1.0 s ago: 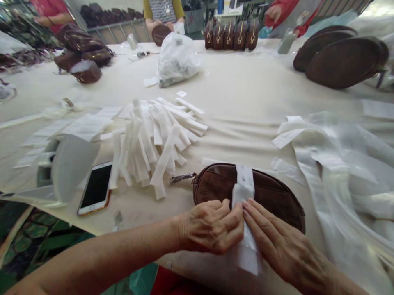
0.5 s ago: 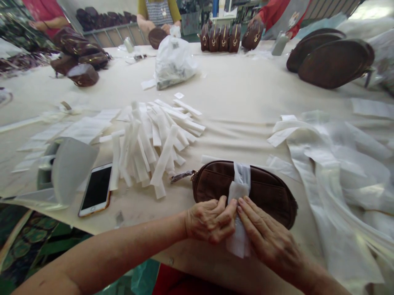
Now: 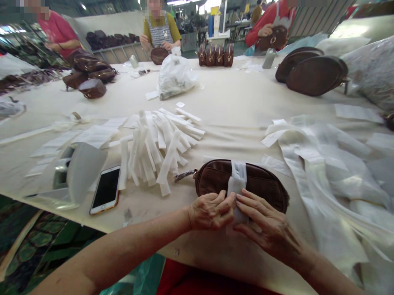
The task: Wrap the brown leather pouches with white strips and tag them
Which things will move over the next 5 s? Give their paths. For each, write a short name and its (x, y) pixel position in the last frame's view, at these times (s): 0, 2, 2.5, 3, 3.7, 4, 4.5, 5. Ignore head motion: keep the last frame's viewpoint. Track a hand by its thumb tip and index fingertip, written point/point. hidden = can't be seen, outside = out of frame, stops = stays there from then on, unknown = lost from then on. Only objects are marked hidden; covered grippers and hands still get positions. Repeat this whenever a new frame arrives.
wide white wrapping strip: (238, 190) hidden (244, 206) (243, 205) (244, 199) (242, 199) (242, 201) (239, 199)
narrow white paper strip: hidden hidden hidden (310, 264) (267, 224) (265, 224) (261, 225) (255, 221)
right hand: (240, 222)/(235, 204) outside unknown

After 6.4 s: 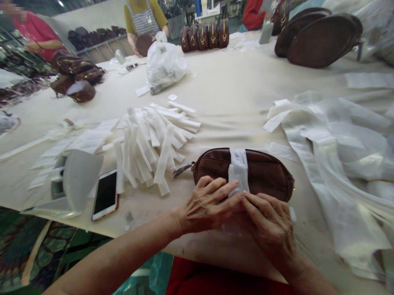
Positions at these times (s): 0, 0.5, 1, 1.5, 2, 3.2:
wide white wrapping strip: (238, 176) (238, 178) (239, 181) (238, 185) (237, 179) (237, 172)
left hand: (235, 215)/(241, 196) (235, 204)/(242, 198) (236, 208)/(240, 204) (238, 208)/(240, 205) (235, 210)/(241, 204) (233, 211)/(238, 208)
right hand: (244, 209)/(240, 199) (251, 222)/(243, 208) (243, 233)/(230, 226) (250, 248)/(232, 241) (251, 217)/(235, 214) (243, 189)/(237, 191)

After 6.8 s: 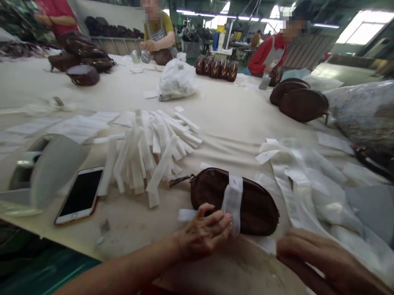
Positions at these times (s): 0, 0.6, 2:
brown oval leather pouch: (236, 202) (229, 198) (238, 200)

